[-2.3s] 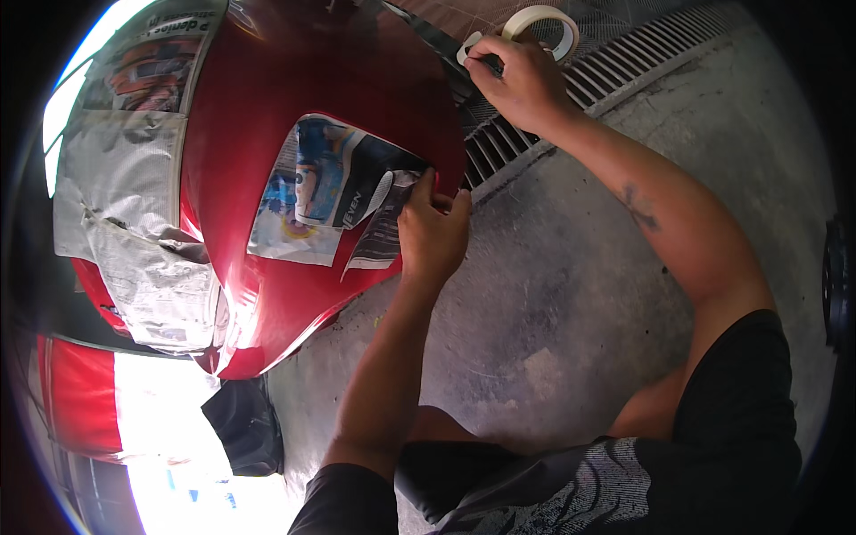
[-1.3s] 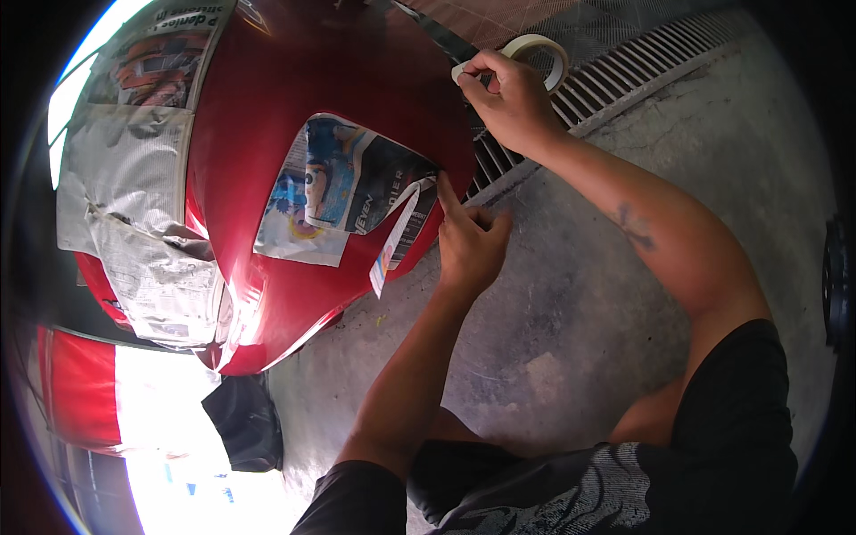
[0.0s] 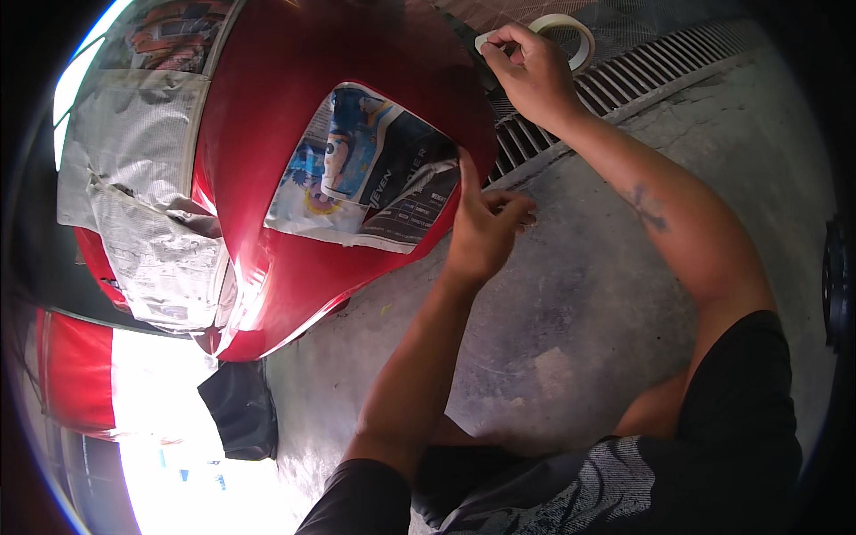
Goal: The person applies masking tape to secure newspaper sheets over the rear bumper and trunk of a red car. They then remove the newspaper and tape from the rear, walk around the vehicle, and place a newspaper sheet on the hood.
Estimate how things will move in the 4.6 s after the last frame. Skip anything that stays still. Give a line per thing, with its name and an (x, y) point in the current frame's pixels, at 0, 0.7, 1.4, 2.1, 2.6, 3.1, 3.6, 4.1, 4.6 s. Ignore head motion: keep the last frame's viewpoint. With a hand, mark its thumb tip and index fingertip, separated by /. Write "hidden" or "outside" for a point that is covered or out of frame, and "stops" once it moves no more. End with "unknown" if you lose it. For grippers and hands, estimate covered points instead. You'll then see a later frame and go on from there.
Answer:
masking tape roll: (560, 44) (560, 62) (517, 71) (507, 110) (491, 123) (499, 124) (494, 116) (508, 114) (493, 91)
masking tape strip: (483, 41) (495, 56) (434, 96) (439, 168) (431, 162) (422, 152) (419, 141) (414, 140) (413, 135)
left hand: (526, 201)/(454, 161) (413, 172)/(389, 136) (428, 177)/(416, 158) (412, 157)/(411, 149) (413, 154)/(416, 142) (406, 148)/(401, 140) (394, 136)/(389, 130) (368, 138)/(363, 144) (450, 191)/(439, 143)
right hand: (484, 50)/(490, 45) (499, 60)/(498, 53) (467, 119)/(452, 95) (470, 186)/(456, 158) (451, 166)/(460, 172) (433, 153)/(451, 160) (425, 142)/(448, 149) (450, 155)/(481, 157) (448, 144)/(467, 138)

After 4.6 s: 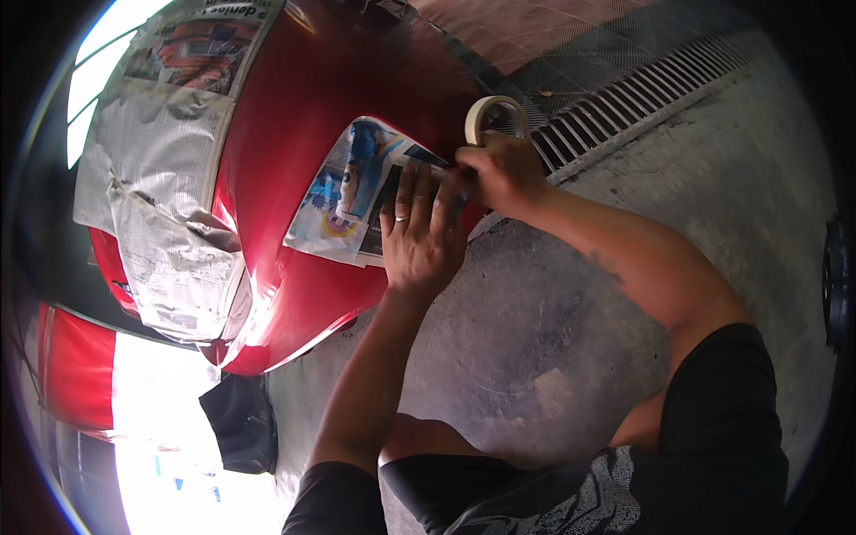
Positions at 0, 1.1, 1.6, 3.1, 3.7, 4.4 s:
masking tape roll: (496, 124) (447, 239) (474, 246) (487, 265) (511, 213) (475, 173)
masking tape strip: hidden hidden hidden hidden (457, 247) (420, 272)
left hand: (456, 218)/(446, 174) (452, 279)/(421, 253) (482, 276)/(452, 250) (466, 279)/(465, 274) (428, 274)/(418, 282) (402, 262)/(395, 271)
right hand: (455, 175)/(472, 169) (478, 273)/(412, 194) (489, 281)/(421, 227) (504, 298)/(446, 254) (479, 205)/(473, 194) (436, 279)/(446, 231)

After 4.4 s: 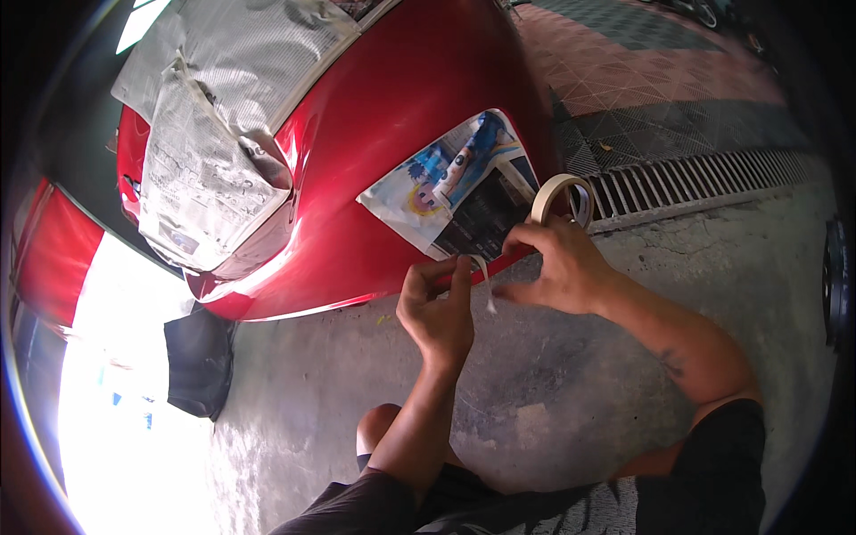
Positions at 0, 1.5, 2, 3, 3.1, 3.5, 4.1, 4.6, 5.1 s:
masking tape roll: (563, 205) (549, 146) (583, 114) (569, 140) (568, 139) (583, 135) (633, 132) (543, 189) (531, 207)
masking tape strip: (484, 278) (449, 211) (458, 201) stops
left hand: (461, 262)/(452, 269) (413, 239)/(390, 264) (410, 244)/(393, 268) (404, 207)/(410, 183) (420, 209)/(415, 184) (465, 202)/(429, 154) (437, 248)/(409, 201) (466, 238)/(451, 213) (531, 257)/(503, 200)
right hand: (496, 290)/(513, 247) (485, 195)/(508, 191) (501, 168)/(537, 156) (490, 168)/(473, 129) (491, 171)/(472, 131) (508, 170)/(487, 117) (546, 149)/(542, 107) (558, 226)/(564, 108) (534, 257)/(519, 153)

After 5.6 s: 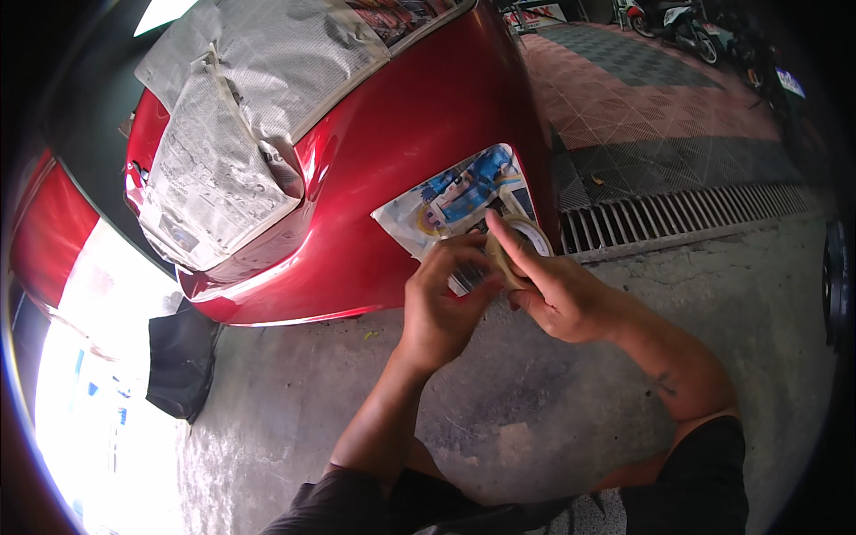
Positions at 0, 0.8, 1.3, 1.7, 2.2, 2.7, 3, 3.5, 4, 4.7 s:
masking tape roll: (519, 251) (567, 245) (674, 141) (581, 184) (558, 164) (548, 143) (563, 142) (572, 120) (559, 185) (576, 179)
masking tape strip: hidden (503, 254) (495, 207) (498, 219) (470, 216) (452, 184) (452, 181) (458, 179) (451, 186) (451, 186)
left hand: (495, 275)/(485, 251) (465, 262)/(453, 266) (471, 239)/(458, 246) (479, 247)/(463, 249) (439, 231)/(427, 239) (434, 203)/(425, 218) (427, 203)/(404, 238) (432, 199)/(406, 234) (402, 225)/(381, 258) (460, 286)/(442, 232)
right hand: (514, 298)/(496, 209) (539, 240)/(523, 195) (677, 127)/(674, 114) (518, 221)/(515, 201) (499, 198)/(503, 194) (480, 165)/(488, 157) (477, 165)/(512, 168) (492, 152)/(522, 154) (535, 200)/(547, 150) (557, 194)/(582, 120)

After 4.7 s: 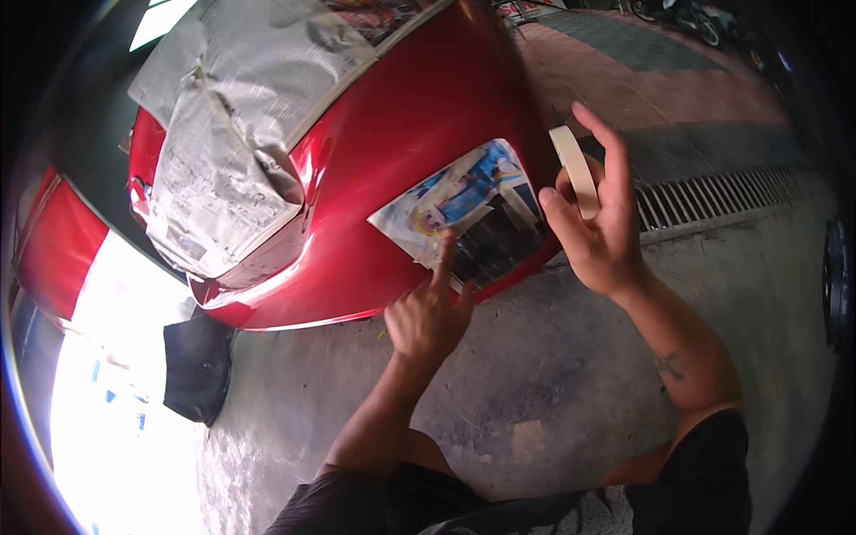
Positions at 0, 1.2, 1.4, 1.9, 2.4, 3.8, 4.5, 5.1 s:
masking tape roll: (575, 173) (495, 256) (508, 262) (488, 275) (533, 253) (595, 187) stops
left hand: (465, 286)/(444, 232) (501, 286)/(461, 248) (497, 291)/(471, 254) (439, 286)/(436, 274) (462, 269)/(453, 245) (525, 231)/(509, 175) (516, 203)/(495, 155) (524, 198)/(495, 147)
right hand: (556, 190)/(578, 109) (499, 284)/(472, 211) (498, 292)/(459, 231) (477, 308)/(432, 259) (514, 250)/(503, 183) (524, 193)/(550, 153) stops

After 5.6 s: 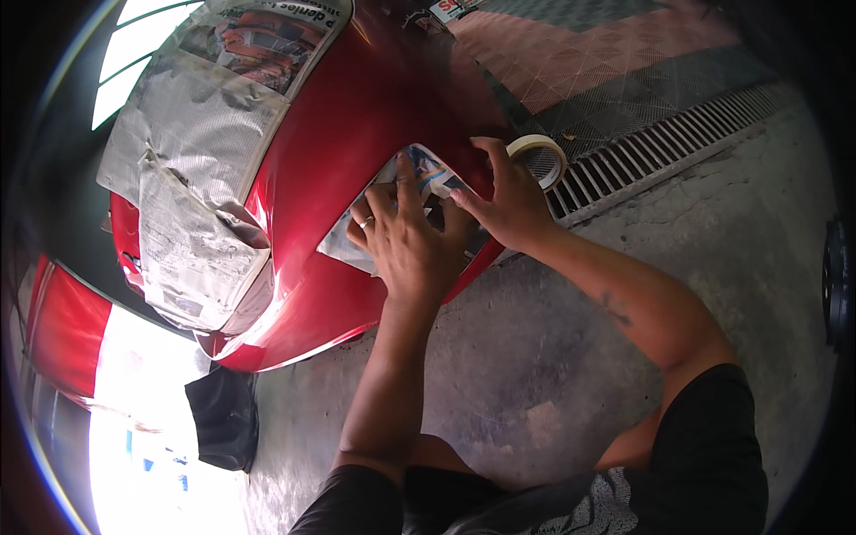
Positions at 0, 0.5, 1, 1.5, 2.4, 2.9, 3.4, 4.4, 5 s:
masking tape roll: (534, 163) (512, 144) (495, 154) (566, 121) (477, 258) (470, 283) (494, 257) (455, 193) (464, 212)
masking tape strip: hidden hidden hidden hidden hidden hidden (454, 275) (387, 230) hidden
left hand: (448, 198)/(410, 158) (403, 150)/(394, 118) (405, 150)/(403, 107) (407, 151)/(390, 102) (451, 273)/(442, 249) (443, 291)/(435, 284) (435, 284)/(427, 288) (373, 229)/(367, 221) (386, 257)/(390, 235)
right hand: (463, 186)/(482, 139) (446, 183)/(428, 150) (433, 195)/(421, 148) (499, 136)/(502, 103) (497, 295)/(462, 240) (489, 323)/(433, 292) (463, 246)/(443, 220) (391, 238)/(410, 243) (425, 269)/(400, 239)

